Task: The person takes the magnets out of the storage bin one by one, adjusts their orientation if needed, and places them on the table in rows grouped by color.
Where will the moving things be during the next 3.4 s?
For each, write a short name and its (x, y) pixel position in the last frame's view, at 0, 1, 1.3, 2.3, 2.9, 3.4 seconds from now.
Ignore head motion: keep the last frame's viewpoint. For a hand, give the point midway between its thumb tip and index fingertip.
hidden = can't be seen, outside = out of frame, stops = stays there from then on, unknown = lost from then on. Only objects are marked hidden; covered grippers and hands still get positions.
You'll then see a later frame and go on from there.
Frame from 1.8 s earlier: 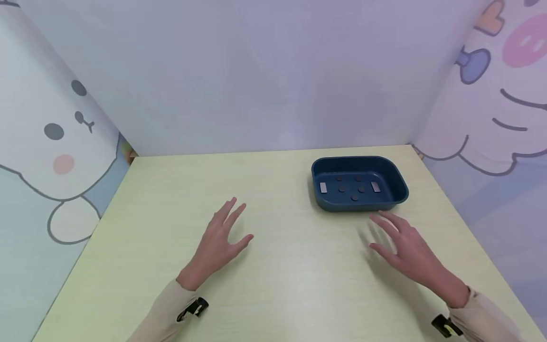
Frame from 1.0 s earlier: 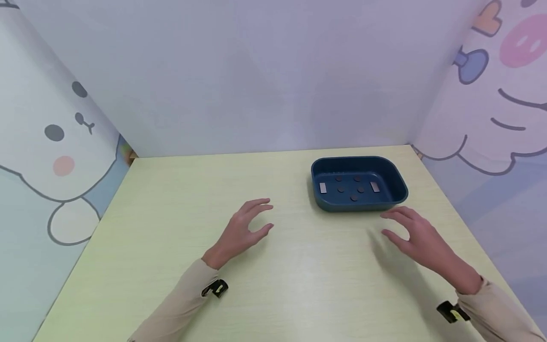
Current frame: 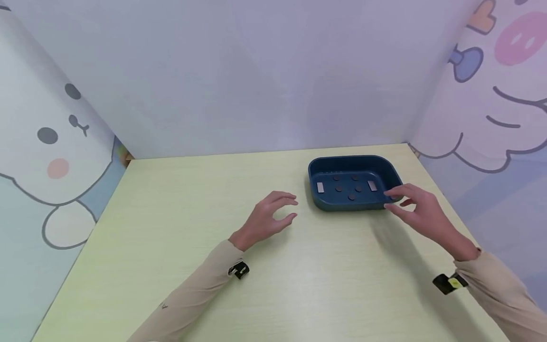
left hand: (297, 212) (314, 204) (319, 203) (324, 204) stops
right hand: (390, 203) (383, 188) (379, 185) (370, 183) (367, 184) (362, 187)

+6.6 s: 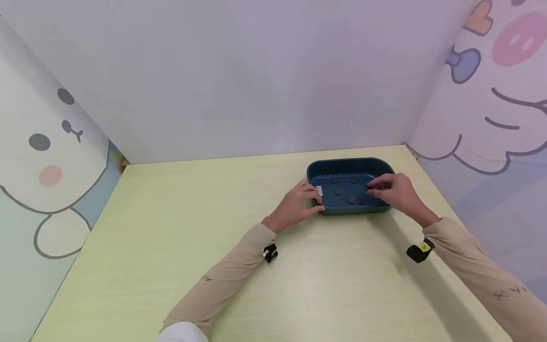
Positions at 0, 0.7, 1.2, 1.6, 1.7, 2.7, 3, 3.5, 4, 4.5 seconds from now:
round black magnet: (368, 189) (373, 195) (376, 203) (373, 209) (373, 211) (365, 221) (363, 224) (360, 227) stops
right hand: (372, 190) (376, 197) (379, 207) (375, 214) (375, 216) (369, 226) (367, 229) stops

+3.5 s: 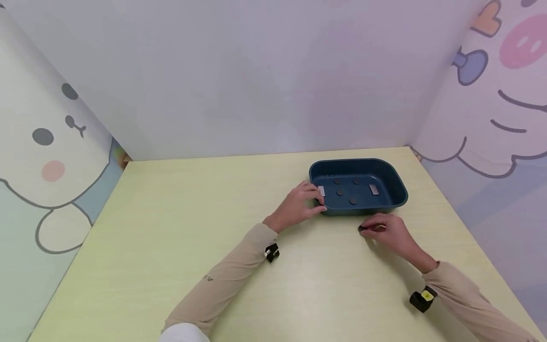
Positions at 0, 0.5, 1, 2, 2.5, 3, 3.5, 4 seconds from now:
right hand: (365, 233) (364, 233) (365, 232) (373, 223) (376, 216) (376, 205) (372, 196) (370, 188)

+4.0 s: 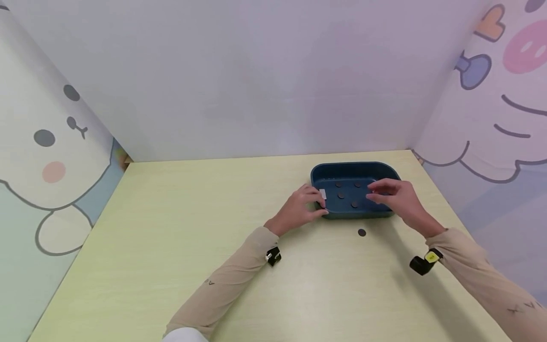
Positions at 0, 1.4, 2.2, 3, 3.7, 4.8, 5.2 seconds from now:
right hand: (372, 192) (365, 180) (364, 180) (359, 184) (358, 183) (363, 186) (365, 186)

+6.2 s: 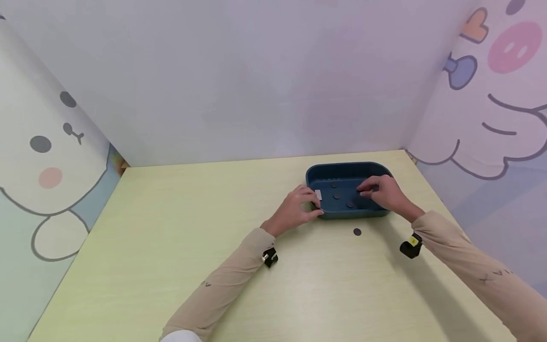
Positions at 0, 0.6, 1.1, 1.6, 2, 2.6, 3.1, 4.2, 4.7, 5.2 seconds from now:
round black magnet: (360, 192) (362, 196) (363, 197) (366, 198) (369, 201) (372, 202) (374, 207) (377, 217) (376, 220) (375, 223)
right hand: (364, 193) (365, 197) (367, 199) (370, 200) (372, 201) (375, 203) (377, 210) (380, 220) (379, 224) (379, 227)

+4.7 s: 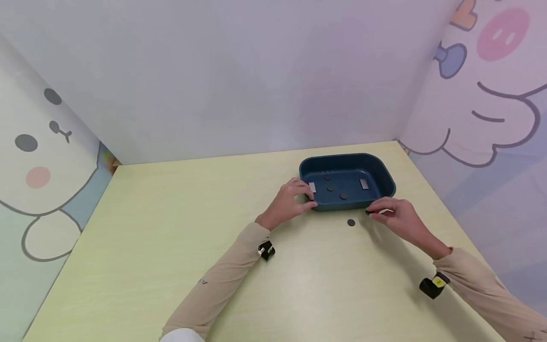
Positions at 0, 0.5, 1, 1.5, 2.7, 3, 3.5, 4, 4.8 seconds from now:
round black magnet: (368, 212) (368, 215) (366, 218) (364, 220) stops
right hand: (372, 215) (372, 218) (371, 221) (368, 224) (368, 227) (367, 227) (368, 226) (370, 220) (370, 211)

